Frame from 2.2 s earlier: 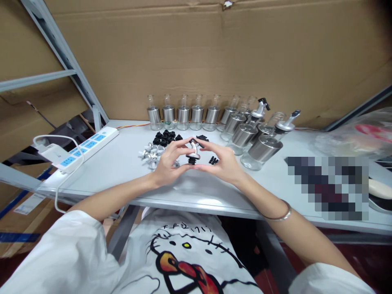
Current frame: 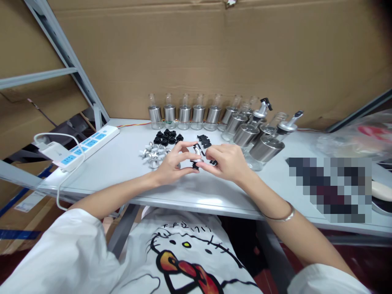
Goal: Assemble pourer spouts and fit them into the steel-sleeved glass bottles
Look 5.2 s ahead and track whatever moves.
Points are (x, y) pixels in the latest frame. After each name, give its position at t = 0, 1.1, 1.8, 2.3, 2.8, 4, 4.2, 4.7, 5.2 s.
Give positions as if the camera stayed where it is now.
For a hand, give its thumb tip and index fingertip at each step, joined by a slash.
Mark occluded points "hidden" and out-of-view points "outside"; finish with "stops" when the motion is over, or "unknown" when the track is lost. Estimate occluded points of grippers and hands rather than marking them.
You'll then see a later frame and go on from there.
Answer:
silver pourer spout with black stopper: (197, 158) (197, 159) (196, 154) (196, 152) (196, 150) (192, 145) (192, 144) (189, 141) (184, 136)
black flip lever cap: (198, 147) (196, 148) (197, 143) (199, 140) (200, 140) (194, 135) (194, 134) (191, 131) (185, 126)
steel-sleeved glass bottle: (266, 133) (266, 133) (266, 133) (266, 133) (266, 133) (266, 133) (266, 133) (282, 130) (256, 144)
left hand: (199, 172)/(200, 160) (198, 171)/(201, 160) (196, 166)/(198, 152) (195, 162)/(200, 149) (194, 161)/(197, 146) (192, 153)/(190, 144) (192, 153)/(190, 143) (189, 150)/(188, 140) (184, 145)/(182, 135)
right hand: (196, 163)/(209, 163) (194, 163)/(206, 162) (199, 155)/(199, 164) (199, 156)/(203, 161) (201, 156)/(195, 154) (305, 108)/(312, 102) (275, 122)/(278, 118) (301, 107)/(303, 111) unknown

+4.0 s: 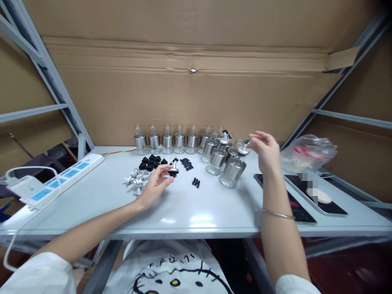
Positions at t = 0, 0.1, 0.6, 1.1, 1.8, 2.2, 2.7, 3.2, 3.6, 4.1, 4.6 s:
silver pourer spout with black stopper: (174, 170) (174, 169) (171, 166) (167, 162) (172, 163) (184, 165) (185, 164) (184, 169) (183, 170) (182, 159) (181, 160)
black flip lever cap: (175, 161) (175, 160) (172, 157) (167, 153) (174, 150) (187, 152) (185, 151) (186, 156) (184, 156) (182, 148) (183, 149)
steel-sleeved glass bottle: (232, 154) (232, 154) (242, 153) (224, 166) (181, 196) (180, 196) (180, 196) stops
left hand: (174, 177)/(172, 168) (174, 177)/(172, 168) (171, 174)/(170, 166) (167, 170)/(165, 161) (170, 174)/(170, 160) (178, 174)/(183, 164) (176, 168)/(182, 163) (175, 177)/(184, 172) (186, 209)/(180, 167) (185, 201)/(179, 155) (184, 195)/(179, 155)
right hand: (253, 137)/(257, 133) (237, 147)/(239, 143) (251, 137)/(254, 139) unknown

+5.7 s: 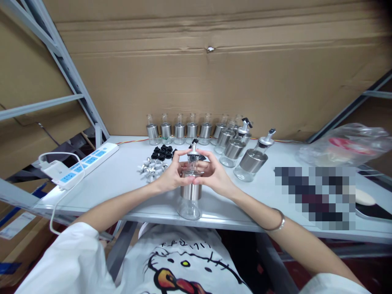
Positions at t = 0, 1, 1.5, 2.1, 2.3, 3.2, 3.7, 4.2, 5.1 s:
silver pourer spout with black stopper: (194, 153) (261, 130) (298, 117) (257, 130) stops
black flip lever cap: (195, 141) (273, 119) (316, 106) (261, 122) (264, 123) stops
steel-sleeved glass bottle: (190, 190) (245, 155) (273, 137) (248, 147) stops
silver pourer spout: hidden hidden hidden hidden (172, 180) (172, 180) (175, 178) (196, 158) (186, 166)
left hand: (196, 179)/(191, 152) (191, 166)/(190, 147) (184, 158)/(186, 151) (183, 166)/(188, 168) (179, 160)/(184, 162) (177, 161)/(180, 163) (179, 161)/(182, 162) (188, 170)/(186, 160) (183, 161)/(185, 162)

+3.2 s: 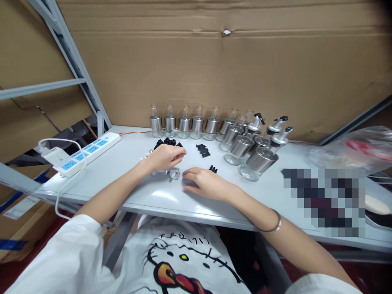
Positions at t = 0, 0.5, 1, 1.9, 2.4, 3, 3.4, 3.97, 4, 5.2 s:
silver pourer spout: (174, 174) (178, 173) (201, 153) (190, 161) (192, 163) (192, 163) (193, 160) (196, 166) stops
small black spout tip plug: hidden hidden hidden hidden hidden hidden hidden (211, 166) (211, 166) (204, 156)
left hand: (180, 155)/(183, 157) (183, 155)/(186, 156) (192, 165)/(191, 154) (187, 155)/(189, 156) (189, 158)/(191, 160) (196, 157)/(188, 160) (194, 153)/(192, 156) (197, 159)/(193, 161) stops
right hand: (185, 189)/(183, 183) (185, 186)/(178, 176) (204, 149)/(203, 154) (192, 169)/(192, 168) (193, 170)/(194, 169) (190, 171)/(193, 169) (213, 154)/(209, 156) (212, 164)/(209, 166) (211, 164)/(209, 166) (203, 161)/(206, 155)

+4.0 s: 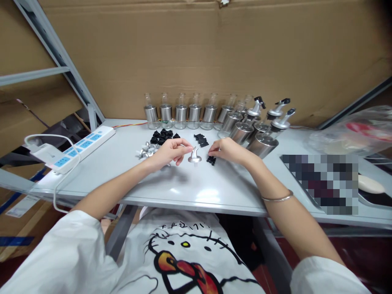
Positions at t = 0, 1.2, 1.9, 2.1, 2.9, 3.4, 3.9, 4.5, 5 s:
small black spout tip plug: (209, 156) (202, 145) (199, 149) (198, 153) (197, 152) (198, 151) hidden hidden hidden
right hand: (210, 154)/(208, 156) (201, 151)/(205, 145) (198, 152)/(203, 147) (197, 153)/(202, 148) (198, 147)/(201, 149) (197, 146)/(204, 154) (196, 146)/(201, 159) (195, 149)/(199, 161) (197, 143)/(198, 156)

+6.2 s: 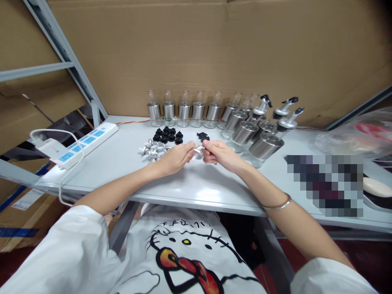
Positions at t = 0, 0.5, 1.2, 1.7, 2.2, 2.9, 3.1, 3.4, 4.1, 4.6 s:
silver pourer spout: (199, 151) (200, 154) (211, 131) (211, 130) (212, 133) (199, 143) (199, 144) (198, 147) stops
black ribbed stopper: (179, 140) (179, 140) (179, 141) (180, 142) (194, 150) (190, 144) stops
left hand: (197, 150)/(193, 157) (197, 154)/(196, 158) (178, 136)/(179, 138) (180, 137)/(177, 139) (190, 140)/(185, 146) (190, 140)/(182, 144) (191, 140)/(182, 145) (190, 139)/(183, 145) (193, 150)/(189, 142) (194, 151)/(191, 145)
right hand: (202, 140)/(211, 154) (199, 145)/(208, 157) (218, 123)/(213, 140) (218, 124)/(214, 139) (217, 126)/(214, 139) (201, 140)/(203, 150) (200, 141)/(202, 152) (198, 146)/(200, 155) (197, 148)/(199, 152) (196, 150)/(199, 155)

